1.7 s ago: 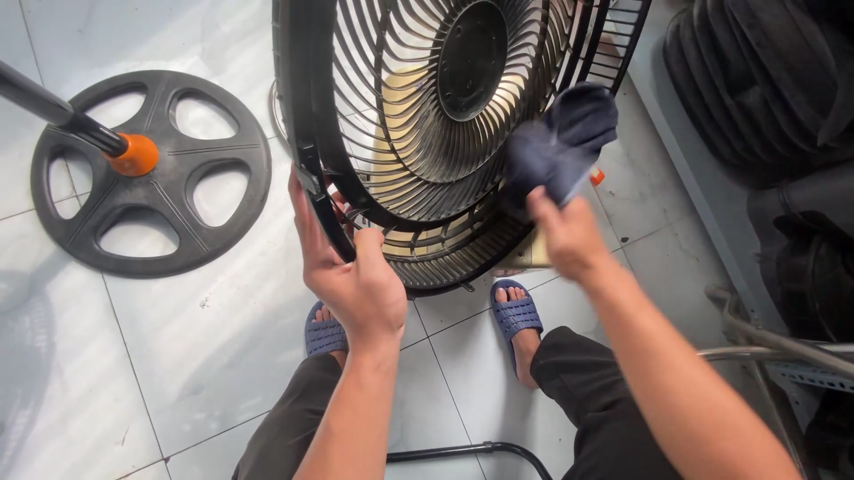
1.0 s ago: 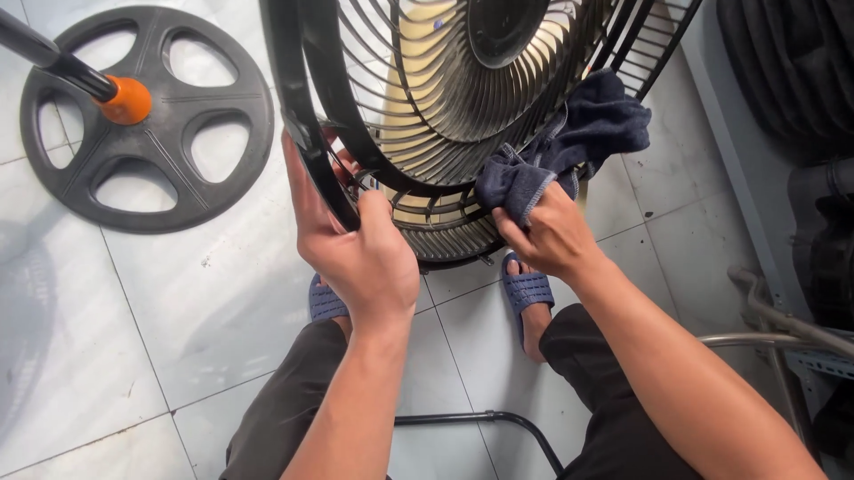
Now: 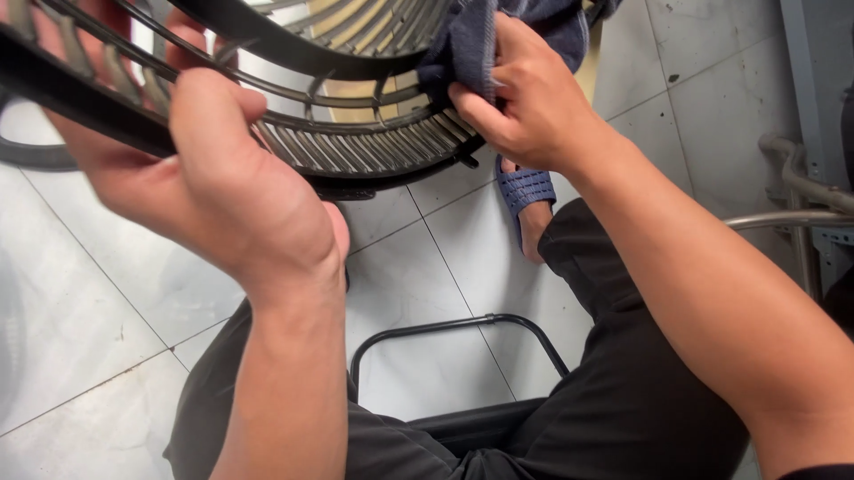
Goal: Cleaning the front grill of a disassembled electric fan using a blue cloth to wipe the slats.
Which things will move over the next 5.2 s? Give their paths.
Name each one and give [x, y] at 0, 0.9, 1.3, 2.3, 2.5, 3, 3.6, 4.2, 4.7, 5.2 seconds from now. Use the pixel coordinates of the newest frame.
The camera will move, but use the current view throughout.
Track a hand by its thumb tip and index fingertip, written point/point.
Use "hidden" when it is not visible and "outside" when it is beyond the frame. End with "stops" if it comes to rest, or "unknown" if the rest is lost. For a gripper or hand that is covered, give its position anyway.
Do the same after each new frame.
black round fan grill: [347, 53] outside outside outside outside outside outside outside outside outside
dark blue cloth: [500, 33] outside outside outside outside [565, 16] [552, 23] [520, 61] [534, 52] [571, 44]
left hand: [237, 98]/outside [279, 120]/outside [278, 119]/outside [284, 100]/outside [264, 92]/outside [226, 65]/outside [178, 24]/outside [295, 38]/outside [294, 38]/outside [287, 9]/outside
right hand: [459, 92]/[489, 110] [461, 79]/[454, 76] [464, 79]/[489, 87] [485, 87]/[484, 106] [490, 95]/[519, 117] [501, 103]/[508, 108] [480, 103]/[476, 61] [445, 116]/[440, 124] [469, 106]/[489, 132] [569, 53]/[583, 74]

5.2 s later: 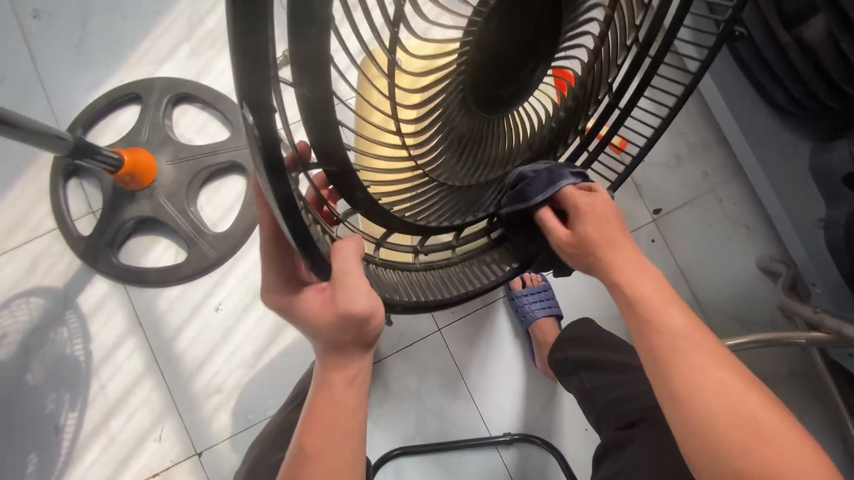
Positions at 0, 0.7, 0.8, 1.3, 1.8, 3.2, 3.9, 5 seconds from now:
black round fan grill: [474, 87] [464, 90] [468, 87] [467, 90] [452, 102] [427, 125] [435, 115] [522, 146]
dark blue cloth: [536, 207] [503, 229] [500, 232] [559, 179] [550, 208] [742, 41] [611, 141] [535, 271]
left hand: [341, 231]/[272, 161] [361, 240]/[286, 172] [360, 239]/[278, 172] [351, 231]/[279, 166] [339, 225]/[260, 168] [341, 239]/[265, 166] [331, 225]/[260, 158] [354, 248]/[349, 228]
right hand: [535, 213]/[549, 225] [451, 279]/[441, 274] [441, 294]/[419, 278] [544, 222]/[551, 226] [550, 227]/[559, 228] outside [629, 136]/[617, 121] [526, 278]/[516, 258]

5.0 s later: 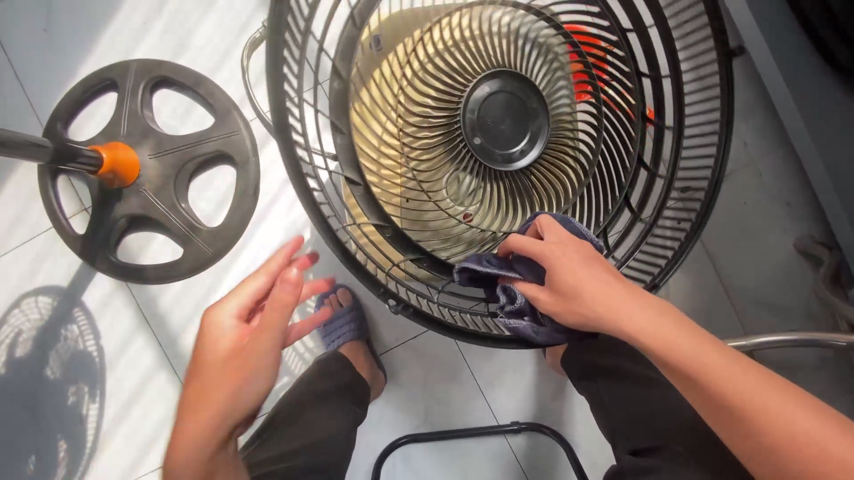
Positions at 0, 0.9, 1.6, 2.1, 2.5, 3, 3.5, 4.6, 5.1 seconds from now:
black round fan grill: [504, 131] [523, 156] [541, 157] [538, 163] [536, 151] [498, 148] [509, 147] [511, 148] [525, 157]
dark blue cloth: [520, 273] [395, 112] [432, 123] [455, 44] [410, 123] outside [486, 50] [485, 39] [494, 40]
left hand: [294, 272]/[301, 241] [331, 140]/[338, 114] [337, 131]/[335, 107] [339, 132]/[332, 106] [345, 141]/[335, 110] [333, 137]/[327, 107] [333, 136]/[328, 105] [339, 145]/[326, 108] [342, 146]/[332, 107]
right hand: [510, 282]/[500, 258] [406, 130]/[385, 101] [415, 169]/[396, 168] [441, 111]/[447, 26] [400, 174]/[402, 148] [499, 18]/[557, 38] [395, 151]/[395, 142] [434, 119]/[420, 103] [428, 111]/[425, 97]

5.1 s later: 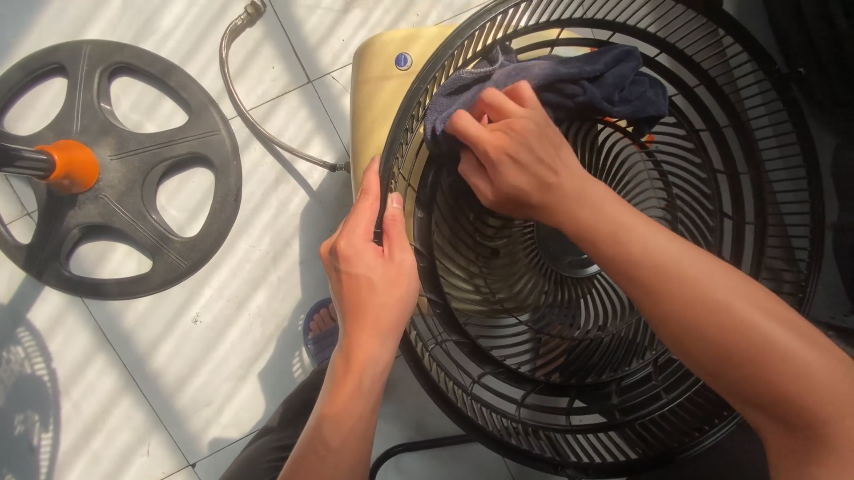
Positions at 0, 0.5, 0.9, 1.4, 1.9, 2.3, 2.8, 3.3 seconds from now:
black round fan grill: [594, 229] [579, 214] [575, 204] [567, 244] [552, 223] [623, 96] [644, 101] [619, 82]
dark blue cloth: [547, 88] [536, 92] [636, 195] [623, 198] [618, 164] outside [703, 110] [724, 246]
left hand: [390, 201]/[378, 156] [365, 204]/[347, 167] [348, 226]/[322, 188] [401, 367]/[323, 280] [377, 278]/[355, 255] [311, 308]/[291, 277] [369, 410]/[265, 317] [322, 325]/[259, 264]
right hand: [467, 152]/[467, 138] [597, 100]/[597, 82] [707, 249]/[700, 224] [715, 268]/[703, 253] [723, 251]/[710, 238] [831, 225]/[846, 218] [840, 215]/outside outside

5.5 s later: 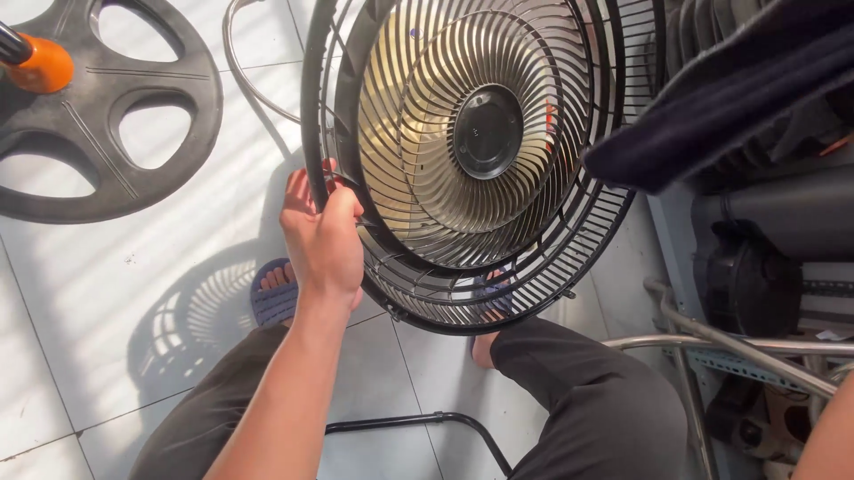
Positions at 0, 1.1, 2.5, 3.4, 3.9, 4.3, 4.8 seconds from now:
black round fan grill: [483, 140] [474, 142] [453, 174] [447, 187] [444, 192] [431, 199] [437, 200]
dark blue cloth: [721, 100] [536, 199] [512, 210] [517, 207] [522, 217] [505, 224] [516, 217]
left hand: [351, 206]/[345, 184] [346, 197]/[336, 204] [318, 192]/[297, 203] [326, 211]/[298, 225] [329, 220]/[302, 239] [322, 222]/[306, 221] [324, 223]/[303, 231]
right hand: [834, 157]/[835, 146] [491, 300]/[473, 302] [488, 336]/[475, 314] [469, 308]/[463, 314] [467, 319]/[459, 315] [469, 330]/[460, 331] [463, 316]/[461, 310]

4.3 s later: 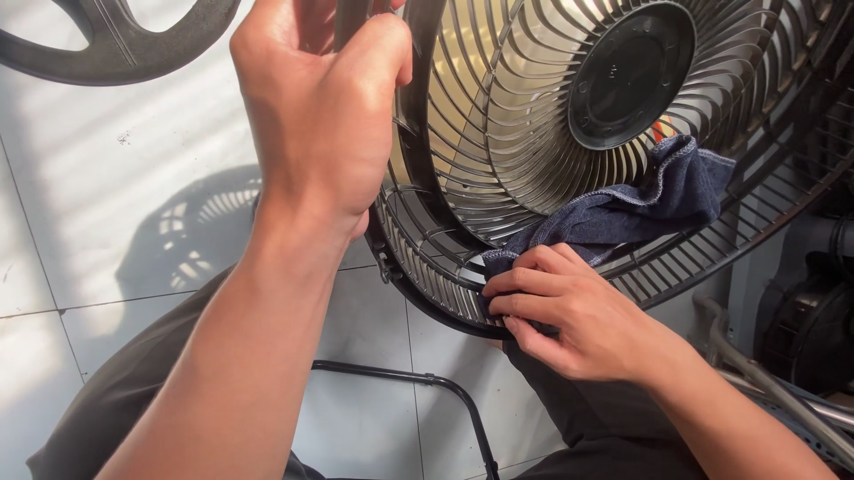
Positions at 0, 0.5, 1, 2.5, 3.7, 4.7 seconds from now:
black round fan grill: [607, 100] [625, 103] [648, 84] [728, 145] [674, 131] [669, 238]
dark blue cloth: [627, 207] [636, 205] [643, 205] [651, 230] [591, 247] [503, 251]
left hand: [395, 57]/[373, 34] [398, 60]/[361, 48] [419, 47]/outside [518, 48]/outside outside [516, 32]/[522, 1]
right hand: [506, 320]/[490, 315] [498, 296]/[496, 287] [519, 313]/[495, 289] [504, 296]/[519, 289] [452, 156]/[446, 147] [461, 100]/[440, 97]

